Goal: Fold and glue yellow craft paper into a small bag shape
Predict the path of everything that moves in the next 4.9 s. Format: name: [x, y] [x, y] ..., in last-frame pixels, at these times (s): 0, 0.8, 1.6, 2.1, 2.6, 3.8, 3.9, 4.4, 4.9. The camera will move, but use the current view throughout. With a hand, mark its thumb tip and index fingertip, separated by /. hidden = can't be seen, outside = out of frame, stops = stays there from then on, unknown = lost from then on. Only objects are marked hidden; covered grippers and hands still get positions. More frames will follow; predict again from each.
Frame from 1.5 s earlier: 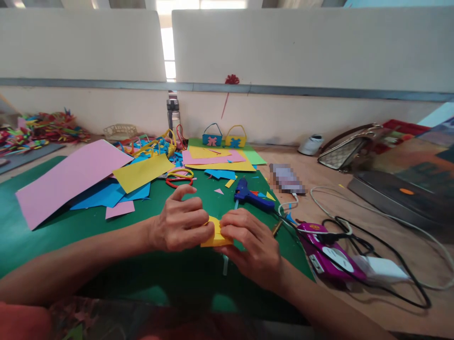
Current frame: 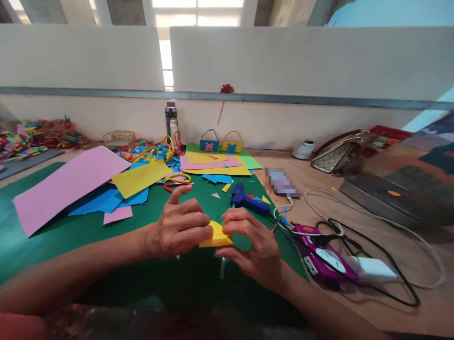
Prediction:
folded yellow paper bag: [215, 235] [209, 248] [207, 254] [203, 228] [202, 228] [198, 233] [199, 232] [195, 234] [194, 230]
left hand: [208, 232]/[209, 234] [205, 229]/[209, 231] [208, 241]/[210, 238] [199, 204]/[205, 209] [183, 216]/[187, 203] [172, 232]/[176, 232] [173, 232]/[175, 234] [175, 245]/[170, 253] [177, 247]/[171, 253]
right hand: [216, 252]/[223, 234] [230, 237]/[218, 240] [229, 246]/[216, 248] [233, 218]/[229, 216] [200, 269]/[194, 257] [199, 254]/[199, 259] [199, 252]/[198, 256] [193, 263]/[196, 259] [199, 251]/[183, 237]

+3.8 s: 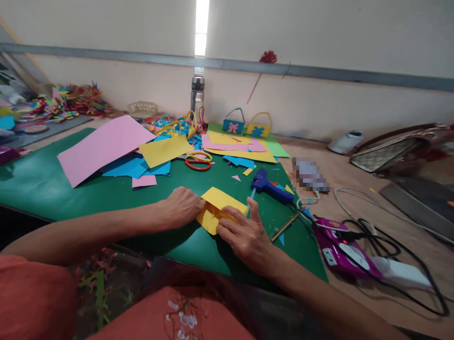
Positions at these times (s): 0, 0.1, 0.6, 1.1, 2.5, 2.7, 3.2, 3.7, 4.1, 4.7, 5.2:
folded yellow paper bag: [220, 210] [220, 209] [217, 210] [216, 206] [214, 208] [214, 208] [218, 211] [220, 212] [219, 211] [218, 219] [220, 205]
left hand: [194, 205]/[197, 206] [195, 205]/[196, 208] [195, 217]/[190, 223] [198, 219]/[192, 223] [191, 221]/[191, 223] [198, 224]/[192, 221] [208, 229]/[207, 217] [219, 238]/[221, 214] [218, 239]/[220, 220] [210, 228]/[219, 219] [200, 203]/[206, 204]
right hand: [221, 227]/[219, 232] [222, 226]/[218, 230] [216, 234]/[218, 231] [219, 225]/[205, 211] [212, 228]/[205, 215] [216, 229]/[205, 218] [247, 226]/[233, 222] [239, 222]/[229, 215] [235, 221]/[230, 215] [239, 228]/[225, 220] [240, 208]/[235, 209]

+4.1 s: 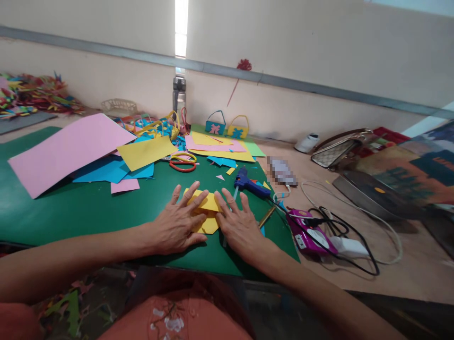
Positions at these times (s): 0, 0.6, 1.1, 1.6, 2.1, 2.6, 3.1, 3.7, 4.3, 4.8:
folded yellow paper bag: [205, 210] [205, 218] [206, 205] [211, 197] [204, 195] [206, 200] [205, 200] [206, 194] [196, 208] [196, 209]
left hand: [206, 237]/[207, 219] [198, 227]/[205, 218] [187, 204]/[193, 204] [201, 195]/[207, 195] [201, 194]/[203, 191] [193, 225]/[203, 211] [189, 230]/[208, 209] [185, 205]/[186, 206] [175, 206]/[178, 205] [189, 238]/[183, 207]
right hand: [221, 218]/[216, 213] [225, 224]/[212, 218] [225, 206]/[221, 207] [230, 193]/[216, 199] [217, 207]/[214, 202] [216, 203]/[215, 203] [217, 202]/[216, 202] [220, 198]/[219, 199] [215, 210]/[208, 206] [202, 230]/[209, 216]

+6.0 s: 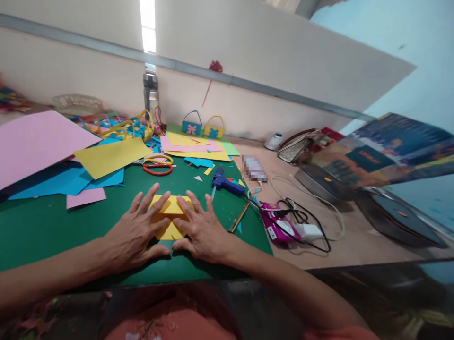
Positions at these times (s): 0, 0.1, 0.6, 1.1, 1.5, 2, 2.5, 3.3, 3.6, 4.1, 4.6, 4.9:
folded yellow paper bag: [171, 214] [172, 215] [171, 214] [173, 213] [177, 215] [204, 201] [202, 200] [194, 190] stops
left hand: [171, 249]/[172, 222] [172, 249]/[173, 223] [171, 250]/[173, 222] [169, 255]/[178, 216] [172, 240]/[172, 221] [196, 220]/[198, 204] [197, 216]/[200, 205] [172, 201]/[176, 199] [175, 207]/[177, 205] [177, 206]/[179, 173] [166, 196]/[178, 174] [167, 194]/[180, 180]
right hand: [170, 246]/[171, 219] [172, 244]/[171, 218] [168, 247]/[170, 217] [165, 252]/[169, 215] [183, 233]/[187, 234] [216, 227]/[209, 228] [235, 230]/[238, 237] [207, 218]/[206, 220] [205, 220]/[213, 225] [192, 218]/[188, 206] [172, 221]/[177, 201] [169, 221]/[176, 201]

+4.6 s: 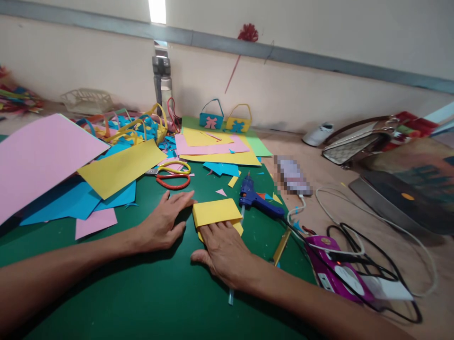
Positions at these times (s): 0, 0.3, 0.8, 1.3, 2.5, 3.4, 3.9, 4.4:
left hand: [181, 221]/[196, 193] [183, 219]/[197, 200] [188, 221]/[202, 211] [187, 222]/[201, 212] [183, 245]/[197, 234] [183, 241]/[186, 243] [184, 242]/[187, 242] [187, 242]/[194, 236]
right hand: [188, 256]/[194, 226] [185, 256]/[192, 226] [185, 259]/[191, 226] [182, 262]/[195, 218] [207, 245]/[204, 234] [206, 228]/[205, 236] [206, 231]/[205, 233] [226, 248]/[217, 230]

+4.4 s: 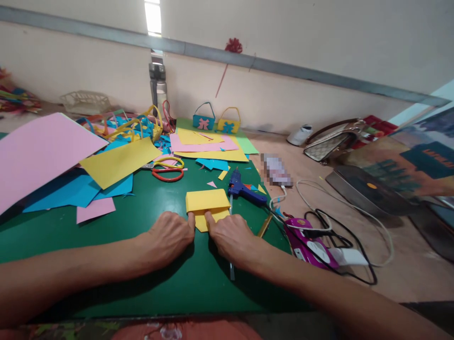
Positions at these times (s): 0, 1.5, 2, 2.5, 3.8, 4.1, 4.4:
folded yellow paper bag: [208, 207] [205, 206] [203, 205] [204, 205] [207, 210] [210, 197] [212, 199]
left hand: [181, 226]/[188, 222] [193, 226]/[197, 222] [196, 227]/[197, 220] [194, 224]/[197, 223] [183, 220]/[185, 222] [189, 199]/[189, 206] [195, 191]/[186, 196]

